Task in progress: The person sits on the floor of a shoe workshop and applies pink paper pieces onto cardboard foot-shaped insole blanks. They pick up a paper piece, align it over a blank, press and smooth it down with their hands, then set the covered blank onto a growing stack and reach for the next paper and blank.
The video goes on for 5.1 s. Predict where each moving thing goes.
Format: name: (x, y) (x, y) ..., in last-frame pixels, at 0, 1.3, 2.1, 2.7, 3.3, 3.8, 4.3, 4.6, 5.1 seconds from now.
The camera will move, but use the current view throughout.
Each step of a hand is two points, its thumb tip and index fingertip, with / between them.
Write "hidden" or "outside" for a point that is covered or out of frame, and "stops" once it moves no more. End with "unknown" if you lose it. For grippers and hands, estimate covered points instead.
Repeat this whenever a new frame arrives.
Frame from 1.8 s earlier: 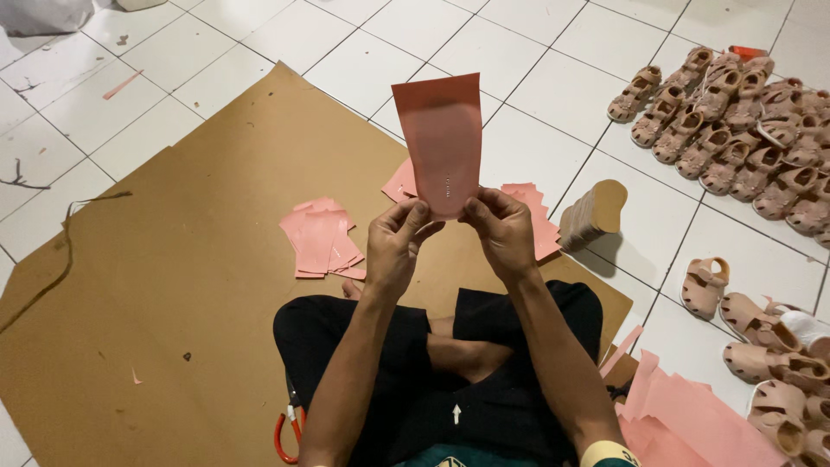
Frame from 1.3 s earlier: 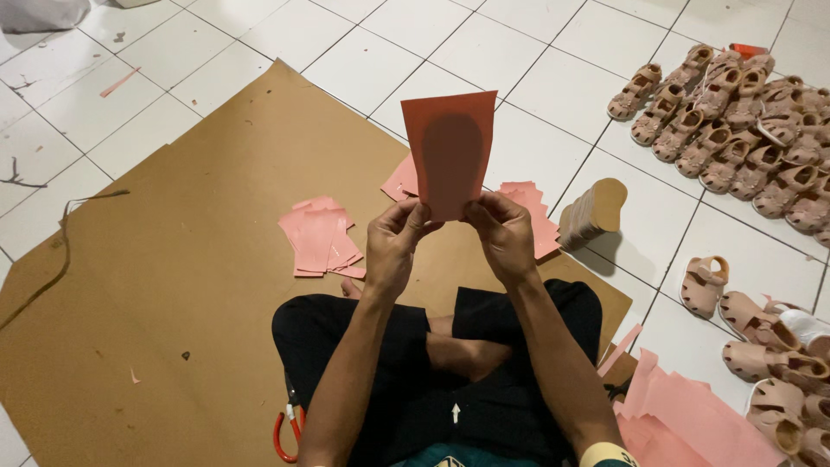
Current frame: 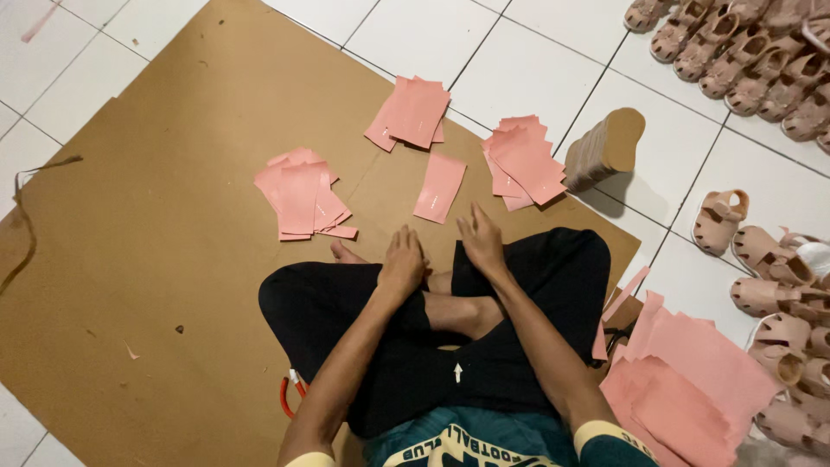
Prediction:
pink paper-covered insole: (440, 188) (434, 175) (429, 192) (428, 198) (447, 189) (437, 195) (446, 185) (443, 199) (445, 207)
left hand: (428, 261)/(412, 227) (431, 190)/(427, 161) (441, 239)/(425, 203) (444, 254)/(424, 210) (444, 240)/(437, 209) (448, 257)/(433, 217) (448, 255)/(435, 216) (450, 262)/(434, 220) (451, 267)/(434, 223)
right hand: (459, 221)/(473, 204) (512, 178)/(502, 174) (429, 154)/(448, 135) (428, 161)/(431, 136) (446, 213)/(458, 207) (424, 176)/(448, 144) (426, 198)/(434, 167) (433, 208)/(434, 178) (435, 175)/(439, 152)

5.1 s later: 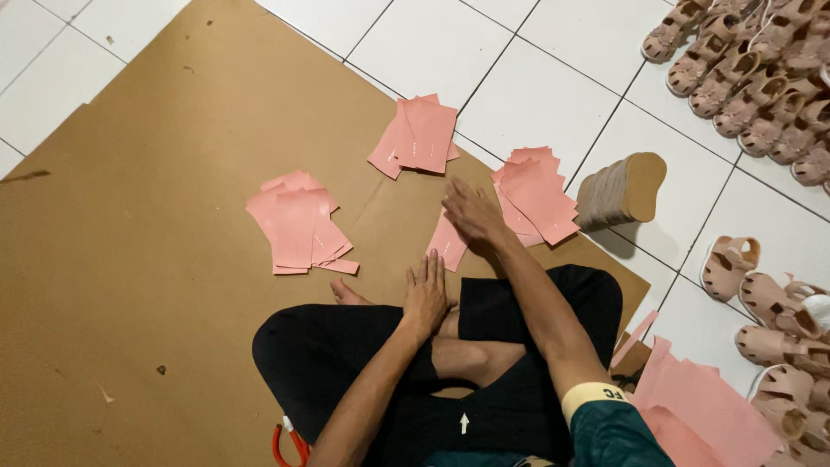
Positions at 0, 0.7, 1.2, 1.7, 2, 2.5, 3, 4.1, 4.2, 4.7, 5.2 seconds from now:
pink paper-covered insole: (450, 237) (464, 207) (462, 183) (463, 187) (533, 158) (427, 154) stops
cardboard insole blank: (643, 185) (643, 185) (643, 185) (643, 185) (643, 185) (643, 185) (647, 182) (572, 214) (572, 204) (589, 210) (597, 215)
pink paper piece: (542, 205) (542, 205) (542, 205) (542, 205) (542, 205) (542, 205) (542, 205) (550, 184) (540, 183) (506, 178) (424, 238)
left hand: (456, 304)/(439, 256) (411, 245)/(415, 232) (434, 244)/(456, 240) (450, 265)/(468, 261) (413, 259)/(439, 241) (363, 270)/(365, 259) (392, 269)/(387, 257) (569, 207)/(560, 208) (566, 209)/(558, 204) (512, 182)/(503, 168) (418, 258)/(409, 255)
right hand: (444, 209)/(449, 184) (497, 197)/(506, 180) (495, 244)/(488, 234) (512, 248)/(496, 241) (568, 232)/(556, 219) (491, 205)/(502, 196) (624, 192)/(656, 188) (571, 214)/(566, 210) (561, 203)/(571, 203) (575, 205)/(604, 200) (583, 211)/(607, 212)

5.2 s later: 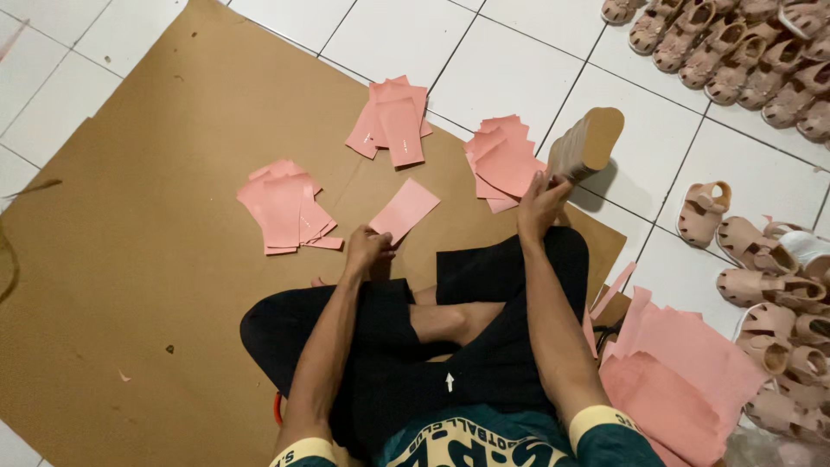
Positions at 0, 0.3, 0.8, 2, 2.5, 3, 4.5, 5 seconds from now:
cardboard insole blank: (554, 166) (486, 197) (495, 186) (462, 197) (434, 201) (423, 205) stops
pink paper piece: (403, 211) (419, 203) stops
left hand: (395, 227)/(387, 224) (389, 219)/(381, 207) (423, 246)/(409, 214) (401, 211)/(396, 203) (399, 239)/(401, 212) stops
right hand: (540, 164)/(564, 163) (479, 189)/(484, 186) (504, 169)/(504, 168) (475, 189)/(488, 172) (441, 190)/(456, 173) (428, 192)/(440, 179) stops

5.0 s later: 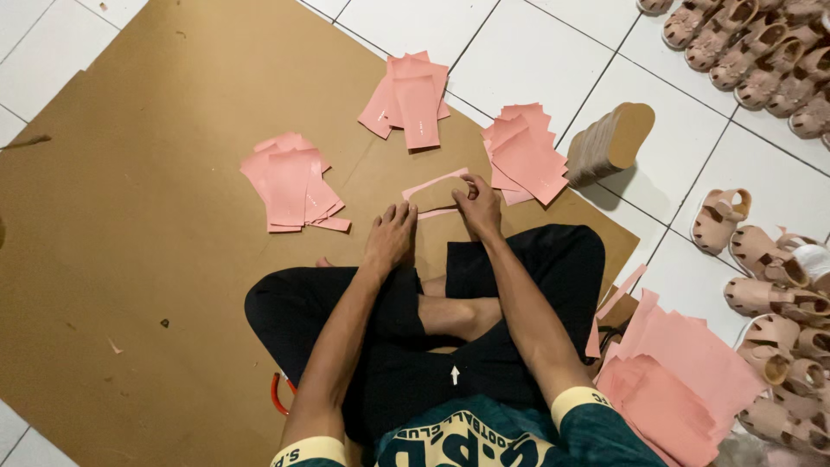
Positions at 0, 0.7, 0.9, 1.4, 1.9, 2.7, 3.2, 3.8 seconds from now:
pink paper piece: (438, 193) (438, 194) (438, 194) (438, 194) (439, 193) (438, 194) (439, 193) (427, 177)
left hand: (410, 225)/(416, 197) (411, 231)/(412, 200) (412, 234)/(413, 201) (412, 223)/(412, 198) (412, 231)/(413, 202) (411, 232)/(414, 199) (412, 229)/(418, 199) (418, 203)/(418, 198)
right hand: (447, 183)/(460, 165) (455, 179)/(464, 170) (456, 179)/(464, 173) (457, 179)/(464, 172) (459, 178)/(465, 173) (457, 181)/(464, 175) (457, 180)/(477, 172) (474, 168)/(474, 162)

